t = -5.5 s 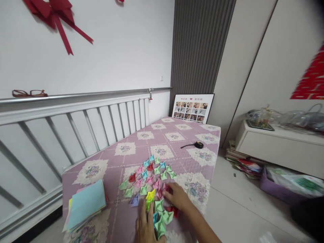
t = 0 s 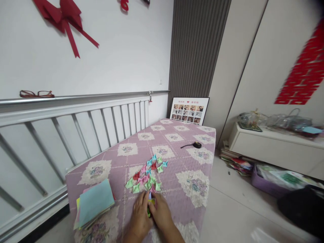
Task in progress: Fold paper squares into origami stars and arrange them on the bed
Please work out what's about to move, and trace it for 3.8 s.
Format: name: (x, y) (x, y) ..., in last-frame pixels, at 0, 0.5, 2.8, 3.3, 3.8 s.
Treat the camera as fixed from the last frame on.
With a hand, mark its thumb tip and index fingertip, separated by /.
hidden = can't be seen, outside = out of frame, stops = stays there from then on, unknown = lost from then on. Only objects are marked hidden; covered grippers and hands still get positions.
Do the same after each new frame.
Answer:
bunch of pink, yellow, green and purple origami stars: (151, 204) (156, 216) hidden hidden hidden
left hand: (149, 213)/(148, 192) (154, 225)/(153, 199) (137, 200)/(129, 183) (138, 197)/(130, 179) (138, 197)/(130, 179)
right hand: (151, 202)/(150, 193) (160, 206)/(156, 203) unknown

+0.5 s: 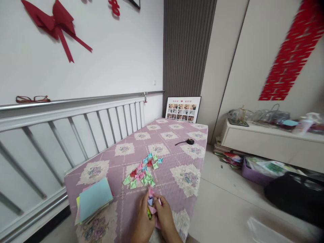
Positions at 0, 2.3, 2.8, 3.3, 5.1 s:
bunch of green, pink and blue origami stars: (143, 173) (143, 173) (143, 173) (143, 176) (149, 214)
left hand: (150, 214)/(149, 192) (135, 195)/(127, 179) (136, 192)/(128, 176) (136, 192)/(127, 176) outside/(125, 212)

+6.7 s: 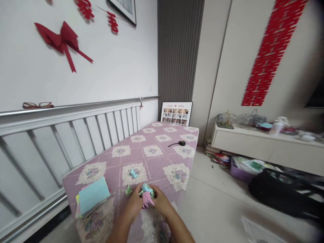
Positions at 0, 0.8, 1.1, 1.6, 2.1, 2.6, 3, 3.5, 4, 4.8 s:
bunch of green, pink and blue origami stars: (147, 195) outside outside outside hidden hidden hidden hidden hidden hidden
bunch of red and blue origami stars: hidden (141, 198) (141, 198) (141, 198) (141, 198) (141, 198) (134, 197) (135, 198) (140, 193) (145, 192)
left hand: (149, 197)/(145, 182) outside/(237, 242) outside outside (126, 231)/(120, 215) (125, 198)/(122, 187) (126, 200)/(125, 188) stops
right hand: (144, 197)/(146, 187) outside outside unknown

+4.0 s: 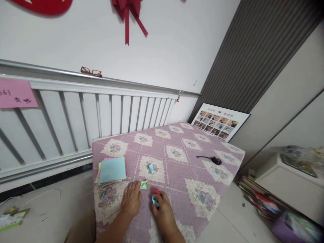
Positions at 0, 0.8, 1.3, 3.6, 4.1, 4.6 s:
bunch of red and blue origami stars: (156, 198) (162, 199) (149, 200) hidden hidden hidden
right hand: (154, 204)/(152, 197) (163, 201)/(165, 191) (148, 218)/(149, 192) unknown

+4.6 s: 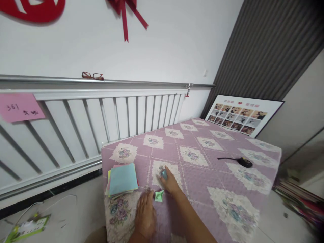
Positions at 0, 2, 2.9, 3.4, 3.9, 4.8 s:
left hand: (148, 211)/(152, 192) (149, 211)/(153, 196) (151, 212)/(156, 205) (151, 213)/(156, 209) (149, 219)/(156, 217) outside/(151, 233)
right hand: (161, 176)/(163, 166) (193, 242)/(196, 223) (171, 232)/(176, 216) (171, 231)/(177, 215) unknown

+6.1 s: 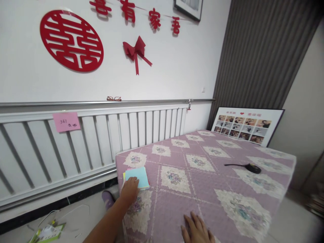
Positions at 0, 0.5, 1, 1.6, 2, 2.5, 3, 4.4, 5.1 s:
light blue paper square: (137, 178) (137, 177) (136, 175) (136, 175) (136, 174) (162, 223) (163, 234) stops
left hand: (137, 189)/(140, 182) (137, 186)/(138, 186) (137, 185)/(135, 180) (135, 182)/(133, 179) (133, 177)/(133, 178) (160, 238)/(164, 242) outside/(151, 231) (148, 237)/(148, 235) (158, 242)/(166, 237)

